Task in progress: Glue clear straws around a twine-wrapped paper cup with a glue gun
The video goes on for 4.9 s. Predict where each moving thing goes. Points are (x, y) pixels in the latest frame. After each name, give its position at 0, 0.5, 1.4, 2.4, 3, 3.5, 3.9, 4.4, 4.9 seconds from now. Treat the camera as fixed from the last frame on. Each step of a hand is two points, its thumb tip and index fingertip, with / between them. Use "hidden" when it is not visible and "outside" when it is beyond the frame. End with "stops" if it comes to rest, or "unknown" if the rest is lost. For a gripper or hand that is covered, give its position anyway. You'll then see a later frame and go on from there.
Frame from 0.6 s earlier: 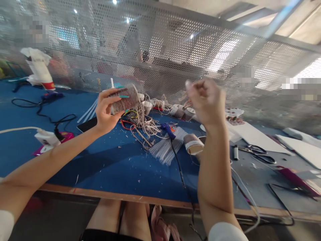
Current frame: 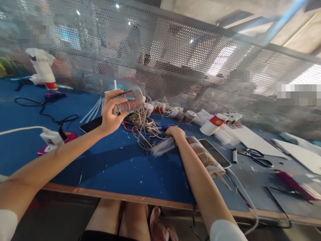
twine-wrapped paper cup: (129, 101) (131, 101) (134, 105) (135, 106) (135, 106) (135, 105) stops
blue hot glue gun: (168, 129) (169, 123) (177, 95) (167, 100) stops
left hand: (132, 109)/(126, 101) (132, 109)/(128, 105) (136, 117)/(130, 102) stops

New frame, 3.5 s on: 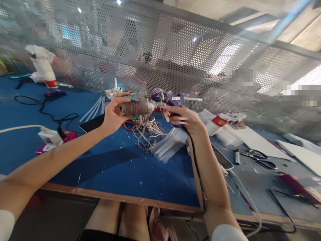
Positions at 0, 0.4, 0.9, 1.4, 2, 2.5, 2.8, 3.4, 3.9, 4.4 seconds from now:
blue hot glue gun: (169, 99) (169, 99) (169, 100) (169, 101) (182, 97) (181, 98) (182, 97) (181, 98) (181, 100) (180, 101)
right hand: (161, 108)/(166, 111) (163, 110)/(168, 114) (163, 111)/(167, 115) (164, 113)/(169, 118) (165, 107)/(174, 107) (165, 107)/(173, 107) (166, 107)/(174, 107) (165, 109)/(175, 108) (168, 112)/(176, 110) (168, 114)/(176, 109)

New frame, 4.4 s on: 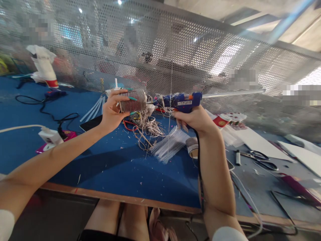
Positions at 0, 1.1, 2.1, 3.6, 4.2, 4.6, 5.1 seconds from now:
twine-wrapped paper cup: (132, 101) (134, 102) (138, 112) (148, 128) stops
blue hot glue gun: (181, 102) (171, 129) (175, 134) stops
loose tangled twine: (147, 127) (147, 127) (151, 129) (160, 122) (161, 123) stops
left hand: (135, 113)/(128, 100) (135, 113)/(128, 97) (138, 120)/(136, 107) (143, 138)/(144, 124) (143, 139)/(143, 125) (143, 139)/(143, 124) (140, 139)/(141, 122)
right hand: (168, 114)/(176, 110) (169, 121)/(172, 119) (167, 110)/(173, 122) (160, 108)/(167, 108) (161, 109)/(168, 109) (159, 110)/(164, 109) (174, 102)/(184, 106)

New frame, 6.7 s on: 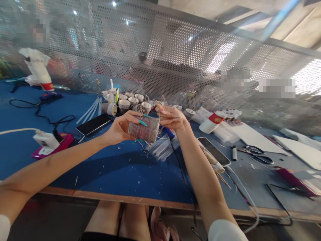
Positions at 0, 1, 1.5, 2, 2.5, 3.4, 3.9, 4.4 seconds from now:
twine-wrapped paper cup: (144, 129) (145, 132) (145, 131) (144, 131) (124, 134) (115, 137) stops
loose tangled twine: (157, 118) (158, 119) (158, 119) (152, 118) (144, 121) (143, 128) (141, 125) (138, 125)
left hand: (139, 140)/(137, 123) (139, 145)/(140, 126) (139, 145)/(138, 125) (139, 144)/(138, 125) (122, 142)/(123, 129) (129, 131)/(128, 132) (133, 128)/(133, 122) (131, 116)/(128, 111)
right hand: (156, 109)/(163, 106) (156, 106)/(161, 105) (154, 109)/(161, 108) (149, 112)/(156, 116) (146, 108)/(147, 105) (181, 118)/(178, 124) (134, 118)/(133, 114) unknown

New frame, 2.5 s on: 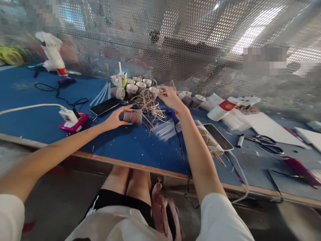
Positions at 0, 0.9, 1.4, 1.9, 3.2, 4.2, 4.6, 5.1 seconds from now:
twine-wrapped paper cup: (132, 116) (125, 118) stops
red and yellow handled scissors: hidden hidden hidden hidden hidden (153, 122) (150, 125) (145, 123)
loose tangled twine: (151, 106) (150, 111) (149, 109) (146, 108) (146, 110) (145, 108) stops
left hand: (131, 123)/(132, 112) (137, 114)/(137, 115) (141, 111)/(141, 106) (139, 99)/(136, 95) (139, 98)/(136, 95) stops
right hand: (154, 92)/(156, 90) (189, 102)/(186, 108) (142, 102)/(142, 99) unknown

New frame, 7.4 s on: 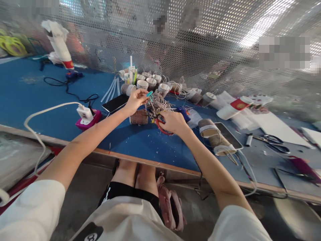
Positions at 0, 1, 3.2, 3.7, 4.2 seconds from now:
red and yellow handled scissors: (159, 120) (157, 120) (173, 122) (180, 126) (180, 126)
loose tangled twine: (159, 105) (157, 103) (167, 107) (169, 107) (163, 106)
left hand: (149, 94)/(147, 94) (148, 92)/(145, 91) (189, 33)/(209, 7) outside unknown
right hand: (157, 119)/(160, 116) (154, 118)/(158, 115) (169, 117)/(172, 110) (187, 79)/(185, 91) (196, 85)/(198, 93)

